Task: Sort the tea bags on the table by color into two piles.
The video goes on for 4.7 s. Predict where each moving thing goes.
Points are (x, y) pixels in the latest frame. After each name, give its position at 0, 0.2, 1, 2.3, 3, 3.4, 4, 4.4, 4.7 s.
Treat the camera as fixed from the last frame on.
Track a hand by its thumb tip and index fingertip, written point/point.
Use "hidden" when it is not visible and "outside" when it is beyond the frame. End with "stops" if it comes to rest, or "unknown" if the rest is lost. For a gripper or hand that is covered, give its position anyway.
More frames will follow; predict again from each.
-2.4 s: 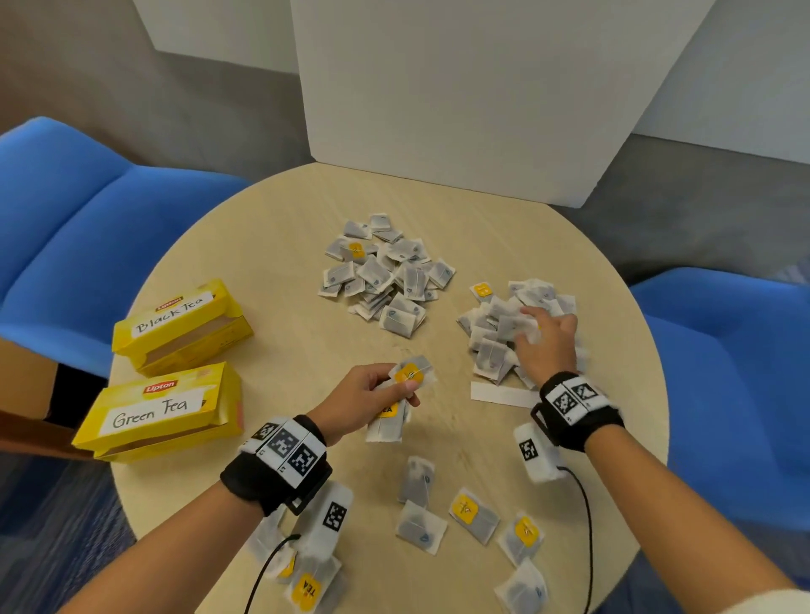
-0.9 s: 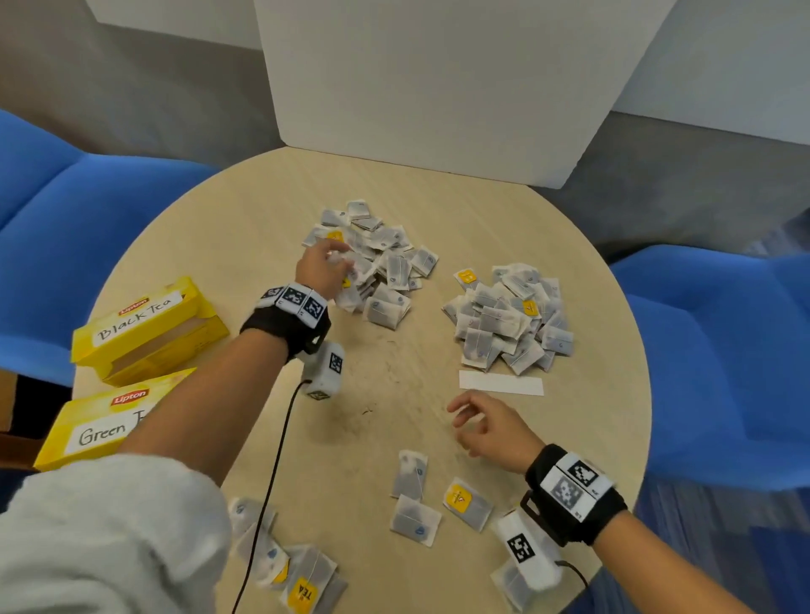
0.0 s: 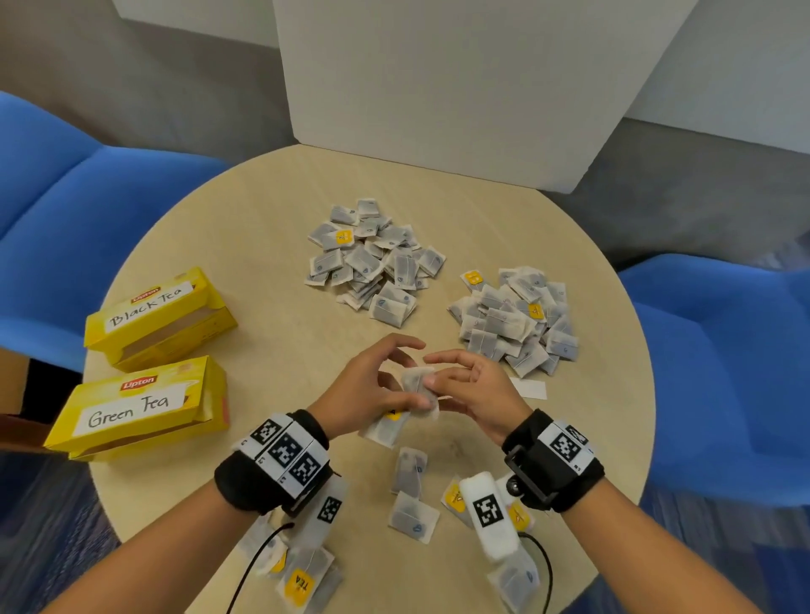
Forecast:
tea bag with yellow tag: (386, 427) (368, 419) (387, 368) hidden hidden hidden hidden hidden hidden
tea bag with yellow tag: (413, 518) (413, 518) (413, 518) (413, 518) (385, 522) (376, 561) (400, 433) (372, 266) (373, 279)
tea bag with yellow tag: (456, 499) (456, 499) (456, 499) (461, 498) (462, 500) (457, 494) (466, 463) (488, 454) (496, 404)
left hand: (431, 403)/(425, 346) (412, 391)/(410, 365) (394, 326)/(400, 344) (402, 416)/(406, 395) (408, 499)/(417, 476) (366, 527)/(400, 506) (384, 435)/(387, 412) (382, 271)/(347, 258) (399, 354)/(397, 311)
right hand: (425, 379)/(424, 360) (440, 367)/(441, 363) (424, 359)/(420, 317) (457, 518)/(451, 474) (467, 512)/(465, 468) (464, 518)/(462, 484) (472, 481)/(476, 466) (505, 467)/(503, 465) (518, 430)/(510, 402)

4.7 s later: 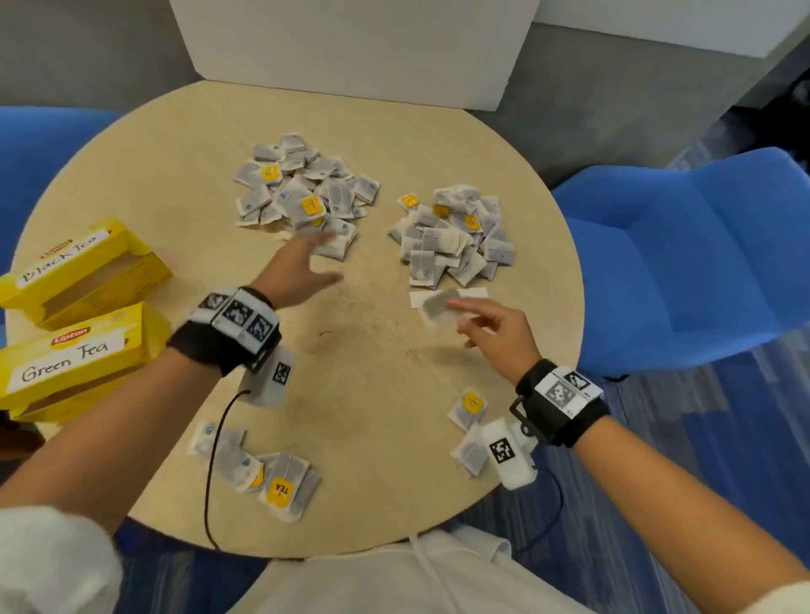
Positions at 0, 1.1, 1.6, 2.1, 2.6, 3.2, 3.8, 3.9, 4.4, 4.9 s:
tea bag with yellow tag: (440, 306) (458, 284) stops
tea bag with yellow tag: (468, 408) hidden (471, 407) (466, 405) (429, 362) hidden hidden hidden hidden hidden
white tea bag: (471, 452) (448, 428) (415, 409) (396, 375) (369, 353) (329, 316) (284, 187) hidden hidden hidden
tea bag with yellow tag: (286, 485) (286, 485) (286, 485) (286, 485) (286, 485) (286, 485) (286, 485) (286, 485) (283, 496) (342, 396)
white tea bag with blue mark: (213, 441) (213, 441) (213, 441) (213, 441) (213, 441) (213, 441) (213, 441) (213, 441) (241, 450) (298, 385)
tea bag with yellow tag: (254, 476) (254, 476) (254, 476) (254, 476) (254, 476) (254, 476) (254, 476) (254, 476) (261, 479) (329, 374)
left hand: (342, 272)/(334, 233) (450, 457)/(439, 411) (404, 424)/(398, 413) (396, 396)/(380, 387) (369, 376)/(358, 366) (327, 337)/(317, 327) (291, 190)/(249, 153) (294, 216)/(263, 167) (237, 466)/(255, 420) (297, 395)/(292, 376)
right hand: (460, 321)/(449, 296) (447, 446)/(441, 401) (461, 413)/(466, 394) (472, 393)/(463, 390) (450, 363)/(436, 346) (338, 322)/(337, 298) (325, 446)/(309, 416) (311, 466)/(283, 424) (317, 518)/(279, 503) (347, 409)/(338, 397)

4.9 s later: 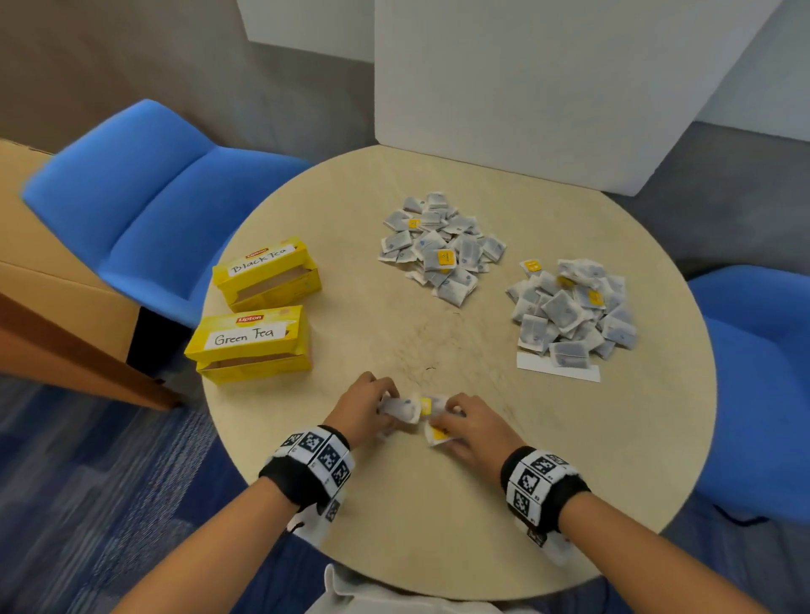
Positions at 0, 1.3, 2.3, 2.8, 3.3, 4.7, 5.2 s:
tea bag with yellow tag: (438, 430) (473, 411) (472, 411) (495, 379) (484, 391) hidden hidden
white tea bag with blue mark: (399, 409) (447, 341) (419, 247) hidden hidden hidden hidden
white tea bag with blue mark: hidden (427, 409) (427, 409) (427, 415) (453, 385) (390, 250) hidden
tea bag with yellow tag: (429, 406) (466, 380) (466, 380) (466, 380) (466, 380) (508, 340) (585, 286)
left hand: (396, 418)/(395, 399) (429, 341)/(450, 333) (435, 289)/(429, 270) (422, 410)/(431, 393) (444, 366)/(458, 362) (405, 268)/(389, 249) (406, 271)/(391, 246)
right hand: (439, 445)/(432, 431) (494, 352)/(503, 348) (476, 431)/(488, 411) (500, 394)/(495, 382) (493, 382)/(494, 376) (520, 352)/(523, 350) (594, 304)/(591, 290)

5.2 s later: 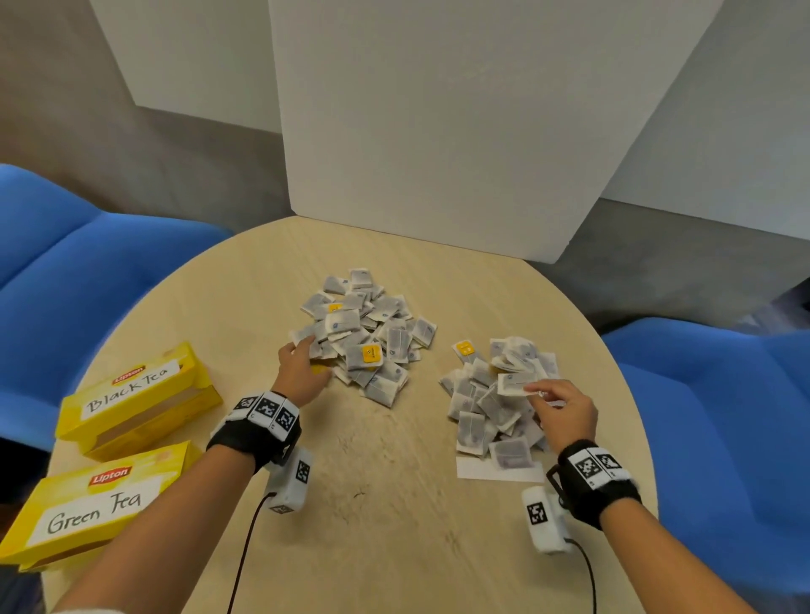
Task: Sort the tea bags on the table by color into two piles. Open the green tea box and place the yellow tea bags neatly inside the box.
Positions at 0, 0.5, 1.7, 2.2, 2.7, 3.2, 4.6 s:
yellow Green Tea box: (91, 506) (91, 506) (91, 506) (100, 513) (258, 488) (398, 473) (372, 457)
tea bag with yellow tag: (519, 384) (412, 335) hidden hidden hidden hidden hidden
left hand: (327, 370)/(309, 339) (320, 391)/(303, 348) (45, 434)/(52, 383) (50, 473)/(70, 454) (230, 421)/(243, 415) (361, 419)/(349, 397) (301, 452)/(312, 421)
right hand: (530, 398)/(525, 388) (414, 339)/(411, 325) (207, 471)/(197, 408) (171, 526)/(156, 440) (324, 434)/(313, 425) (435, 400)/(447, 420) (420, 436)/(418, 427)

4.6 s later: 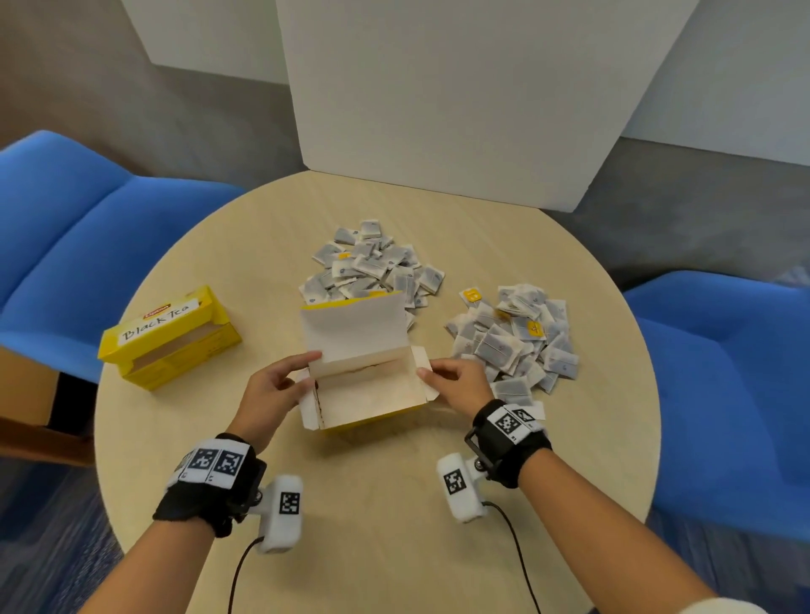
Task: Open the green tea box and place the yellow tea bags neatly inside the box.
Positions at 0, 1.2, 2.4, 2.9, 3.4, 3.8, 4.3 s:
yellow Green Tea box: (367, 380) (374, 366) (368, 362) stops
stack of tea bags: hidden hidden (475, 361) (419, 438) (424, 412) (435, 408) (423, 407)
left hand: (309, 381)/(318, 354) (431, 399)/(426, 394) (478, 361)/(478, 329) (416, 423)/(430, 415) (412, 393)/(434, 397) (424, 358)/(442, 371) (417, 390)/(430, 387)
right hand: (420, 371)/(420, 364) (509, 354)/(512, 329) (469, 369)/(470, 350) (466, 381)/(465, 345) (469, 371)/(470, 363) (436, 412)/(440, 376) (472, 351)/(476, 332)

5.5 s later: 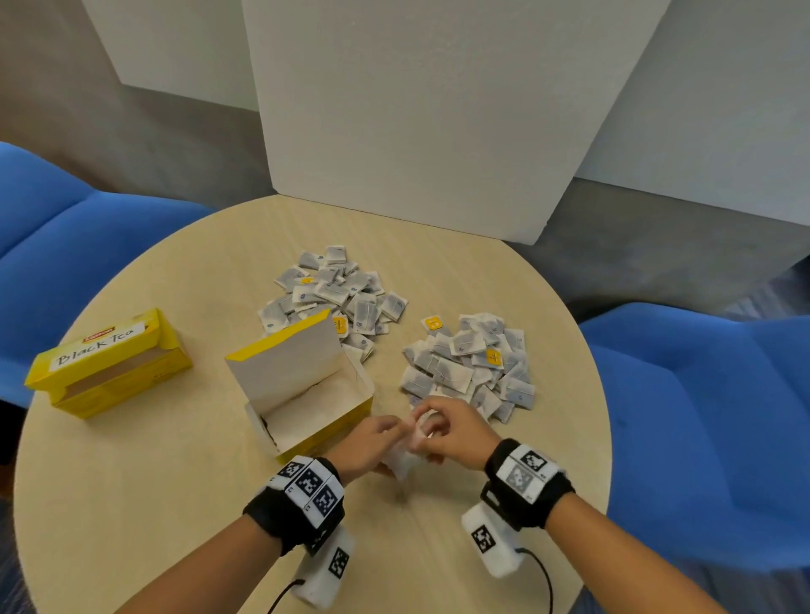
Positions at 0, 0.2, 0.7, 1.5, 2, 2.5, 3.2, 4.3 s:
stack of tea bags: (402, 453) (397, 446) (397, 429) (383, 458) (374, 462) (388, 449) (384, 450) (393, 444)
left hand: (412, 417)/(418, 434) (394, 422)/(407, 418) (402, 427)/(408, 402) (391, 445)/(400, 437) (382, 458)/(391, 434) (388, 417)/(404, 422) (383, 442)/(398, 421) (388, 405)/(411, 421)
right hand: (413, 445)/(412, 425) (399, 425)/(412, 405) (461, 376)/(462, 375) (428, 398)/(423, 388) (429, 412)/(440, 398) (394, 439)/(399, 424) (473, 400)/(479, 370) (417, 418)/(418, 397)

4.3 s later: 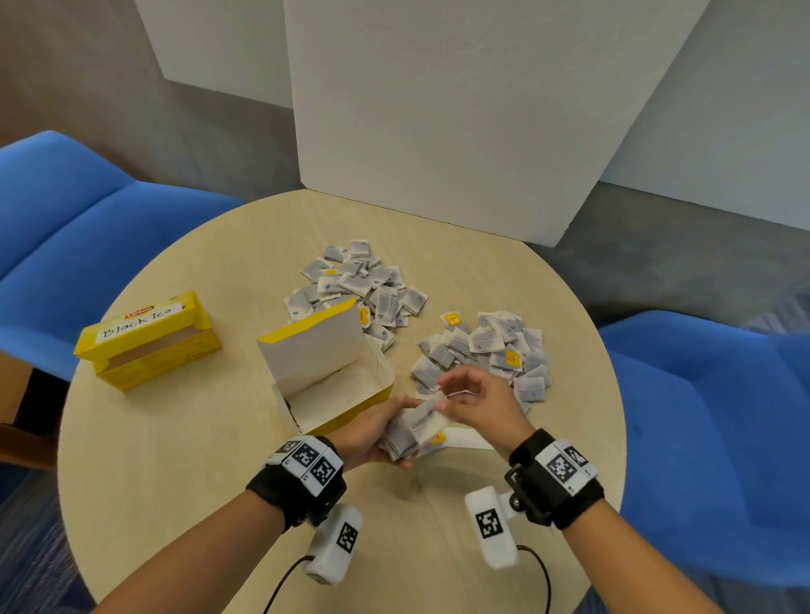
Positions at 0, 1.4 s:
stack of tea bags: (411, 429) (386, 464)
left hand: (408, 392)/(429, 410) (386, 477)/(399, 408)
right hand: (436, 406)/(438, 386) (387, 497)/(385, 433)

